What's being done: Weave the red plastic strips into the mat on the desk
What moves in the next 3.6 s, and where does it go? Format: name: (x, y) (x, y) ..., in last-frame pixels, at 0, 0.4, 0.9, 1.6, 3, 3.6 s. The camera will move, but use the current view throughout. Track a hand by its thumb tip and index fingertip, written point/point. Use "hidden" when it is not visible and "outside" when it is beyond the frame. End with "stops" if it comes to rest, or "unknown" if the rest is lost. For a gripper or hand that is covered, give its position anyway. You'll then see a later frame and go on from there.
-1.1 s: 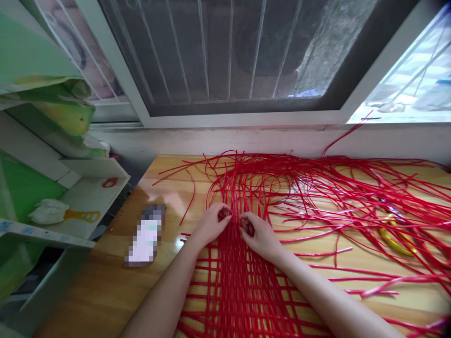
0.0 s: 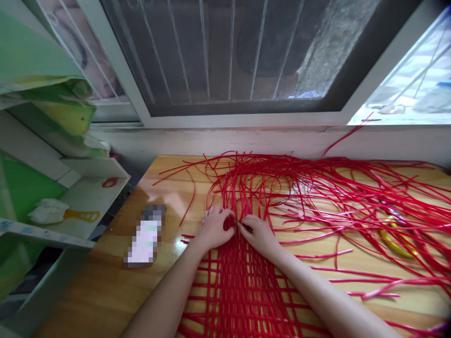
red plastic weaving strip: (237, 223) (237, 222) (237, 222) (237, 223) (237, 223) (227, 226)
left hand: (232, 228)/(234, 218) (230, 227)/(233, 218) (230, 225)/(231, 217) (234, 219)/(232, 214) (231, 217)/(236, 215) (210, 224)/(213, 215)

